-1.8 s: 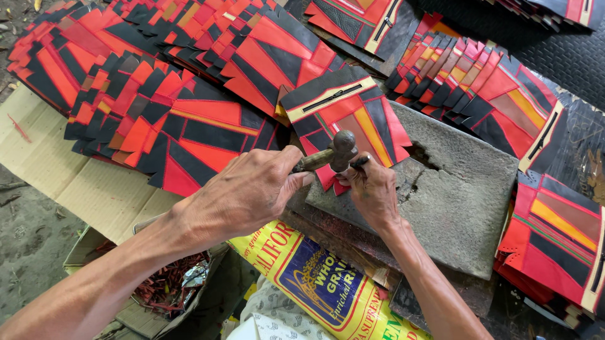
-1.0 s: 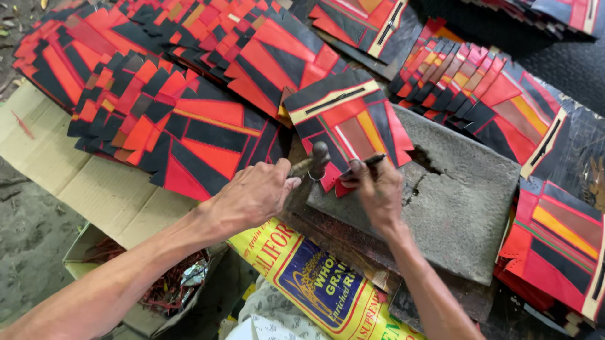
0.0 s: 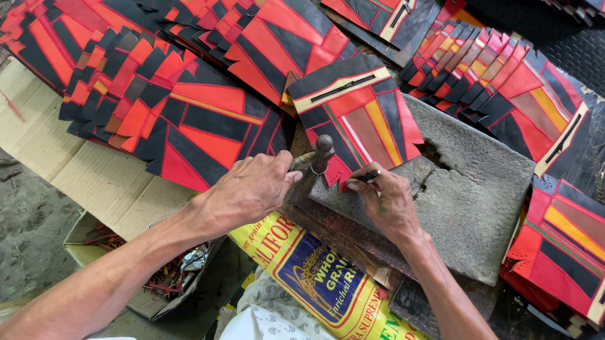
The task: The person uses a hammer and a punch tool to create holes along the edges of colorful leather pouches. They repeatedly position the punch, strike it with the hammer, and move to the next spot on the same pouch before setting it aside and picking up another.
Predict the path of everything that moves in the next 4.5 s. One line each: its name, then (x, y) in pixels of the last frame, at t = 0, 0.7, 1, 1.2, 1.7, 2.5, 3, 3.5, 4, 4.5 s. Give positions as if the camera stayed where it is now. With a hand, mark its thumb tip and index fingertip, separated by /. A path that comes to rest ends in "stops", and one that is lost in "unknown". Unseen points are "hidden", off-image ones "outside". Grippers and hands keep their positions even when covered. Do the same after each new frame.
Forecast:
ball-peen hammer with wooden handle: (303, 161) (356, 173) (343, 179) (333, 171) (333, 166) (333, 163) (333, 167) (339, 160) (329, 158) (387, 142)
dark metal hole punch: (364, 178) (360, 180) (367, 172) (371, 167) (368, 171) (371, 166) (369, 167) (370, 165) (370, 164) (389, 183)
left hand: (298, 175)/(278, 173) (354, 193)/(343, 174) (336, 198)/(320, 187) (321, 192)/(301, 181) (327, 187)/(307, 174) (324, 186)/(301, 177) (328, 187)/(306, 174) (336, 183)/(317, 172) (321, 179)/(299, 171) (377, 181)/(369, 152)
right hand: (357, 180)/(356, 179) (353, 186)/(349, 180) (355, 183)/(352, 172) (359, 175)/(360, 168) (363, 176)/(357, 168) (360, 169)/(359, 167) (359, 170)/(354, 163) (355, 177)/(353, 168) (363, 166)/(365, 164) (353, 173)/(356, 164)

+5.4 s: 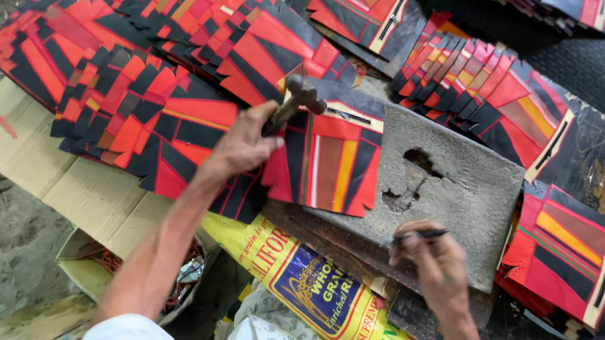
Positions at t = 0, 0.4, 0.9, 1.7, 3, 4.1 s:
ball-peen hammer with wooden handle: (285, 111) (307, 87) (317, 78) (297, 164) (318, 182) (318, 174)
dark metal hole punch: (422, 234) (394, 202) (360, 184) (354, 185) (360, 179) (361, 174)
red and black zippered leather panel with red corners: (329, 153) (331, 131) (336, 133) stops
left hand: (285, 139)/(279, 125) (299, 96)/(307, 82) (316, 89)/(320, 70) (298, 189)/(277, 179) (316, 206)/(306, 188) (311, 197)/(294, 186)
right hand: (405, 236)/(396, 234) (390, 200)/(385, 199) (353, 186)/(351, 184) (349, 188)/(347, 187) (350, 182)/(346, 178) (347, 177)/(348, 175)

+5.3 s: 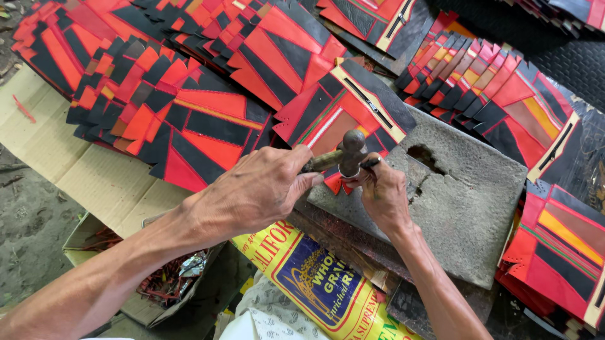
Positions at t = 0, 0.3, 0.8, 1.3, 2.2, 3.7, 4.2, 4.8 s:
ball-peen hammer with wooden handle: (323, 161) (325, 161) (373, 147) (297, 139) (296, 115) (316, 163) stops
dark metal hole punch: (367, 164) (367, 164) (369, 166) (370, 169) (356, 176) (362, 169) (361, 170) hidden
red and black zippered leather panel with red corners: (344, 118) (344, 118) (344, 118) (359, 128) (360, 132) (360, 126) stops
left hand: (320, 181)/(301, 172) (320, 183)/(301, 175) (362, 168)/(348, 154) (318, 144)/(301, 146) (307, 132)/(289, 123) (315, 184)/(292, 177) stops
right hand: (363, 170)/(356, 167) (360, 169)/(352, 163) (354, 174)/(342, 170) (366, 165)/(363, 166) (350, 178)/(350, 177) (352, 174)/(350, 170) (346, 174)/(346, 170) (348, 177)/(344, 171)

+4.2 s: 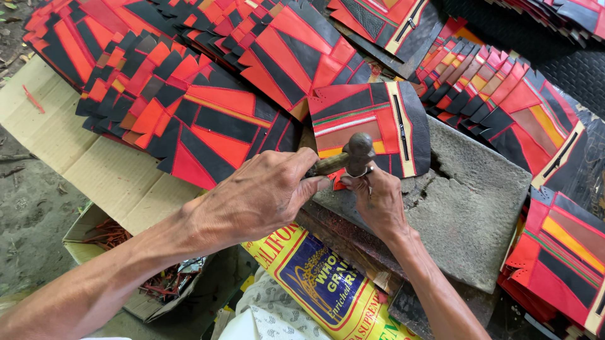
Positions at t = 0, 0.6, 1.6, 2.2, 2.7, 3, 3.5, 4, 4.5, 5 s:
ball-peen hammer with wooden handle: (327, 164) (329, 163) (369, 134) (325, 154) (331, 155) (362, 147) (305, 135) (306, 183) (321, 189) (307, 187)
dark metal hole punch: (367, 171) hidden hidden (369, 164) (368, 166) (373, 167) (380, 168) (423, 213) outside outside
red and black zippered leather panel with red corners: (370, 127) (370, 127) (370, 127) (370, 127) (370, 127) (370, 127) (371, 131) (376, 182) (584, 263) (561, 250)
left hand: (327, 185)/(308, 173) (325, 182)/(305, 173) (364, 164)/(358, 131) (321, 173)/(305, 163) (330, 175)/(314, 160) (368, 176)/(362, 140) (316, 149)/(301, 149) (330, 199)/(318, 186) (333, 207)/(333, 199) (319, 202)/(318, 195)
right hand: (351, 174)/(352, 171) (353, 177)/(350, 171) (358, 179)/(354, 172) (358, 167)/(359, 167) (355, 170)/(354, 163) (349, 180)/(352, 165) (385, 156)/(372, 164) (412, 205)/(410, 196) (584, 328)/(576, 329) (560, 158)/(588, 181)

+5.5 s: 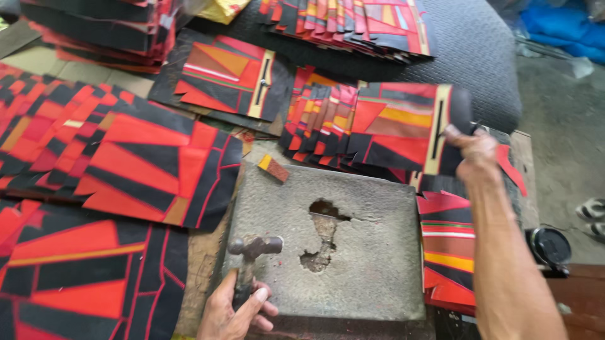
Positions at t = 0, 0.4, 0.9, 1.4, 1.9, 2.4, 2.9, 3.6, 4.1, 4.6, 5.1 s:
ball-peen hammer with wooden handle: (244, 283) (179, 274) (204, 234) (191, 238) (182, 230) (149, 275) (182, 339) (192, 310) (189, 311) (213, 317) (195, 299)
dark metal hole punch: (487, 170) (463, 84) (344, 205) (362, 254) (275, 263) (265, 267) (257, 274) (267, 257) (266, 259) (268, 256) (269, 253)
red and black zippered leather panel with black corners: (406, 126) (385, 166) (275, 258) (251, 223) (240, 219) (211, 252) stops
left hand: (263, 291)/(260, 269) (206, 266)/(211, 251) (233, 245)/(225, 219) (215, 239)/(204, 218) (206, 236)/(192, 218) (170, 287)/(143, 293) outside (195, 335)/(169, 335) (191, 338)/(164, 337) (219, 338)/(191, 329) (196, 328)/(174, 318)
right hand: (442, 124)/(452, 114) (427, 120)/(429, 111) (349, 191)/(338, 200) (345, 259)/(355, 248) (269, 267)/(270, 264) (256, 271)/(262, 269) (250, 280)/(245, 275) (258, 265)/(258, 260) (259, 266)/(258, 262) (255, 273)/(250, 271) (257, 262)/(258, 255)

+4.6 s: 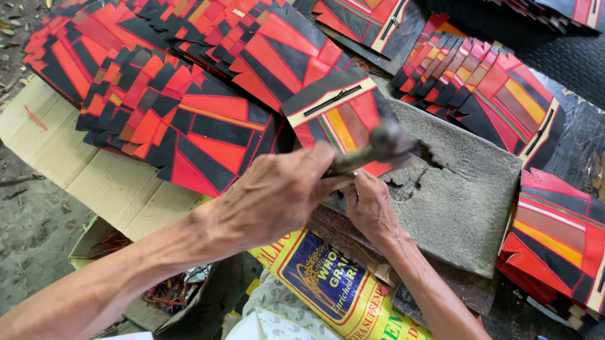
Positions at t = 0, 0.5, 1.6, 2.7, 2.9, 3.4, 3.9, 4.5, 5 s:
ball-peen hammer with wooden handle: (345, 162) (319, 160) (323, 160) (311, 155) (304, 167) (304, 166) (306, 167) (334, 176) (331, 175)
dark metal hole punch: (358, 171) (360, 169) (363, 167) (349, 171) (362, 172) (360, 184) (356, 185) (360, 180) (363, 177)
left hand: (345, 180)/(325, 166) (314, 179)/(298, 169) (316, 182)/(296, 174) (305, 174)/(287, 169) (298, 181)/(282, 178) (297, 181)/(280, 179) (303, 181)/(287, 174) (331, 193)/(311, 184) (326, 191)/(305, 183)
right hand: (344, 182)/(341, 177) (348, 173)/(349, 170) (355, 171)/(352, 170) (347, 172)/(348, 168) (359, 170)/(356, 175) (358, 185)/(355, 186) (350, 188)/(353, 188) (351, 183)/(351, 178) (357, 180)/(353, 175)

